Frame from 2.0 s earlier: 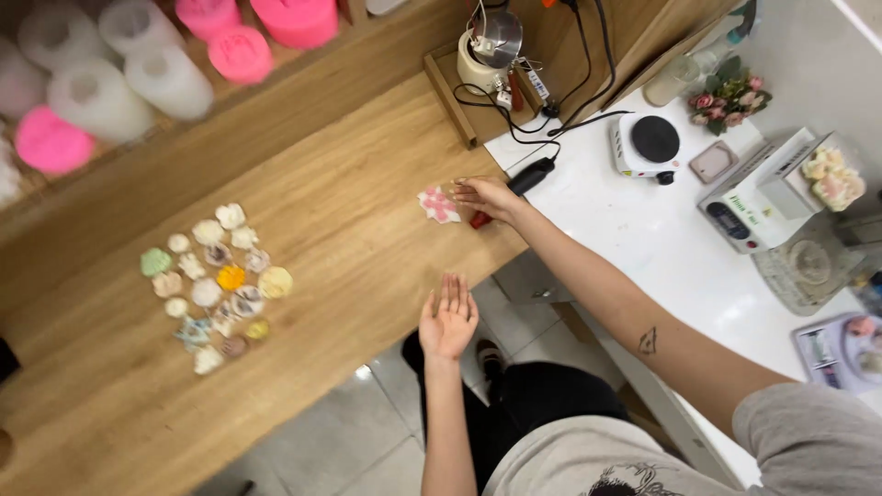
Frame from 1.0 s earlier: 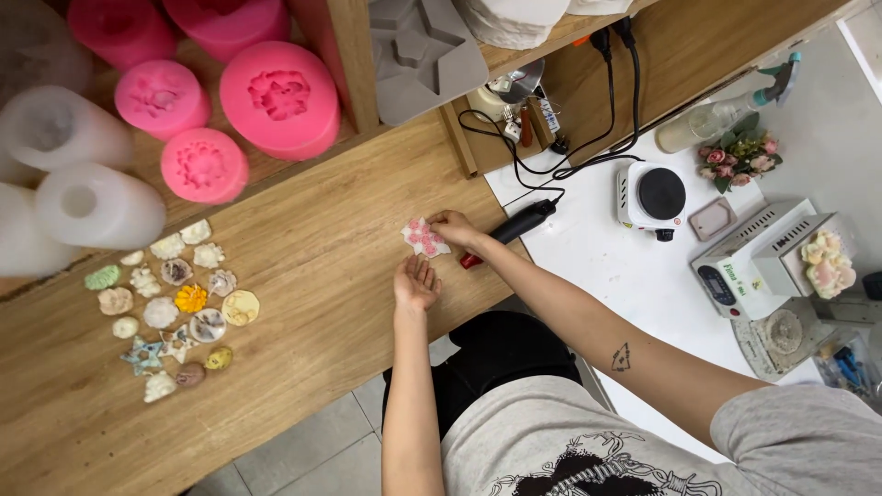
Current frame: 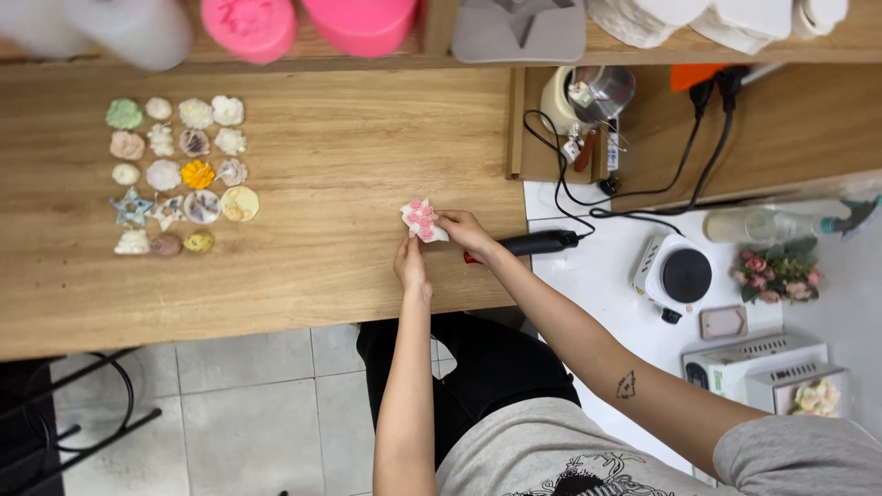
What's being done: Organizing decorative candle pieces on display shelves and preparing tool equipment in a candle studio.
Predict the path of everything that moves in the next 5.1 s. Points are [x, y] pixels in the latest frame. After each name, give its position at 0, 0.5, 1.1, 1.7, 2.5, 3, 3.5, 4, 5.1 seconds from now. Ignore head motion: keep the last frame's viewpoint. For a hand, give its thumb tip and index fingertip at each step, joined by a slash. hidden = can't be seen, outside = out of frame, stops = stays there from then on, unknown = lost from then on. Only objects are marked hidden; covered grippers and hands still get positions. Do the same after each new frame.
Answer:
white wax piece with pink roses: [423, 220] [289, 358] outside outside outside outside outside outside outside
left hand: [412, 234]/[414, 230] [297, 353]/[307, 335] outside outside outside outside outside outside outside
right hand: [434, 218]/[426, 217] [327, 317]/[317, 309] outside outside outside outside outside outside outside

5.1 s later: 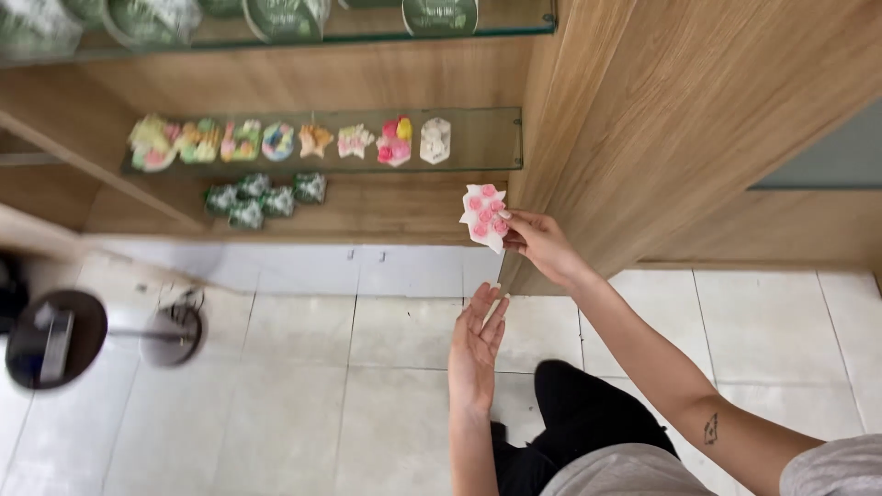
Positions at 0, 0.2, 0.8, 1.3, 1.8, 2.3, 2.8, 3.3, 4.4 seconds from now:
white wax piece with pink roses: [485, 216] [476, 185] [490, 143] [492, 142] [489, 149] [488, 143] [491, 129] [491, 129] hidden
left hand: [466, 307]/[487, 283] [450, 282]/[476, 266] [455, 214]/[480, 214] [457, 213]/[481, 222] [453, 216]/[472, 231] [452, 214]/[472, 229] [435, 219]/[459, 227] [478, 237]/[500, 248] [798, 341]/[795, 351]
right hand: [509, 215]/[494, 217] [495, 184]/[483, 186] [504, 145]/[502, 141] [471, 143]/[501, 127] [475, 153]/[515, 132] [474, 149]/[517, 121] [475, 150]/[505, 122] [519, 225]/[540, 206] outside

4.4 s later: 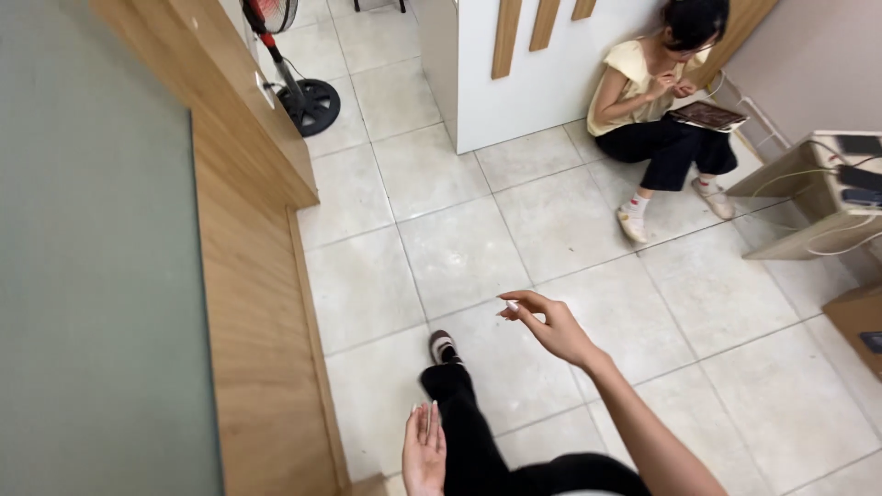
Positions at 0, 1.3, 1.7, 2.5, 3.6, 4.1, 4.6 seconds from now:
left hand: [415, 416]/[423, 405] outside outside outside outside outside outside
right hand: [521, 304]/[509, 295] outside outside outside outside outside outside

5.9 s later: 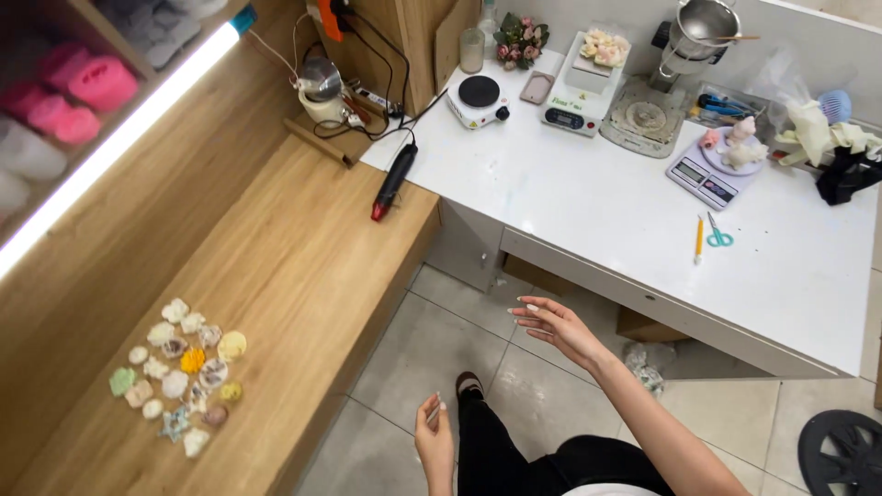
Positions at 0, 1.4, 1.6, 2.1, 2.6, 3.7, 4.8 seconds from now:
black heat gun with red tip and cord: [394, 179] [394, 179] [394, 179] [384, 158] [405, 174] [414, 141] [358, 181]
left hand: [440, 404]/[436, 397] [334, 49]/[333, 60] [327, 34]/[330, 39] [337, 40]/[339, 51] [401, 203]/[379, 187] [401, 145]/[405, 144] [371, 196]/[363, 202]
right hand: [534, 308]/[521, 300] [367, 64]/[369, 57] [381, 71]/[376, 59] [382, 82]/[388, 87] [442, 65]/[438, 73] [426, 129]/[444, 88] [381, 184]/[376, 162]

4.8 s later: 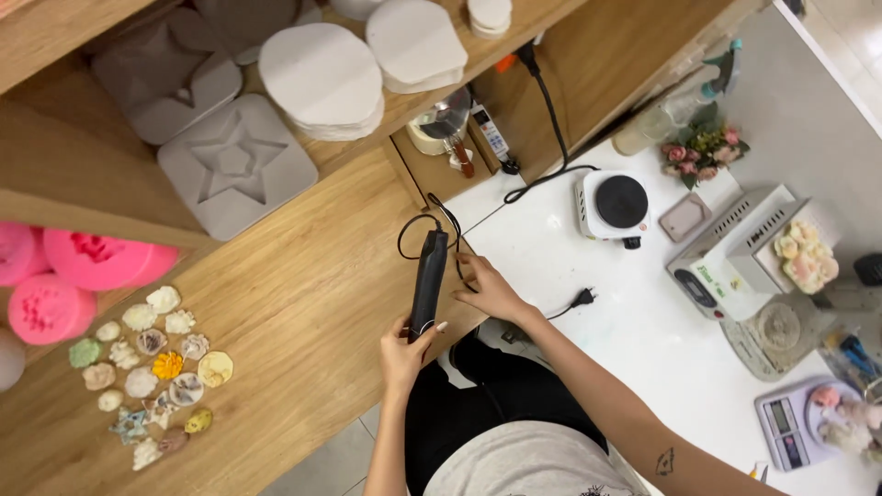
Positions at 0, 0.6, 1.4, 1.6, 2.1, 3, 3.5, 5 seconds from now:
black heat gun with red tip and cord: [429, 282] [408, 282] [409, 294] stops
clear plastic glove: hidden hidden hidden hidden hidden outside outside [637, 488]
left hand: [436, 326]/[423, 314] [412, 314]/[377, 293] outside outside outside outside outside outside
right hand: [453, 295]/[458, 252] [426, 308]/[415, 270] outside outside outside outside outside outside

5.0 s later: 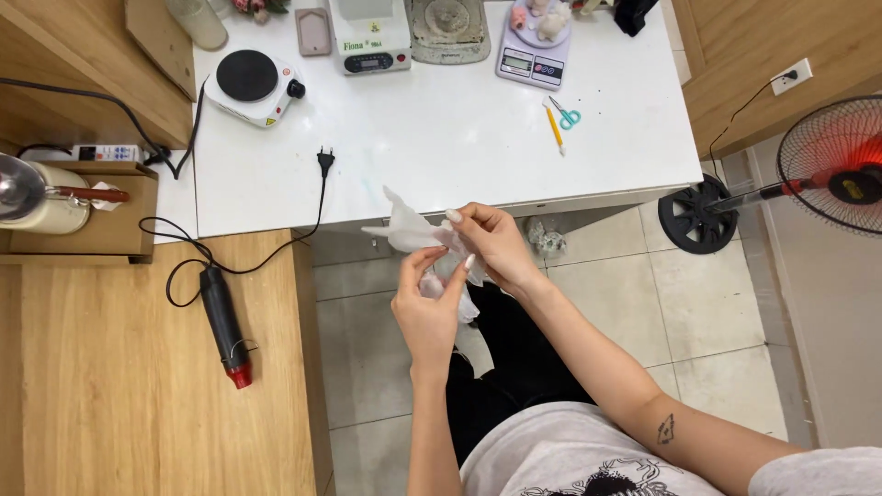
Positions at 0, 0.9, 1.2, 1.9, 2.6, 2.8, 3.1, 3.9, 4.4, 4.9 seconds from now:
clear plastic glove: [448, 287] [373, 80] [386, 80] [370, 126] [349, 119] [296, 139] [303, 124] [270, 91] [272, 44] [271, 51]
clear plastic glove: [420, 231] [379, 74] [398, 61] [384, 76] hidden hidden hidden hidden hidden hidden
left hand: [464, 263]/[439, 249] [431, 88]/[428, 76] [446, 97]/[445, 79] [435, 129]/[438, 118] [367, 130]/[332, 123] [268, 159]/[246, 152] [264, 150]/[258, 138] [261, 189]/[244, 171] [286, 165]/[260, 169] [324, 141]/[304, 139]
right hand: [457, 215]/[456, 228] [440, 128]/[436, 129] [443, 54]/[415, 69] [413, 32]/[358, 41] outside [350, 70]/[329, 87] [350, 134]/[356, 138] [337, 56]/[327, 77] [343, 112]/[345, 98] [346, 140]/[327, 126]

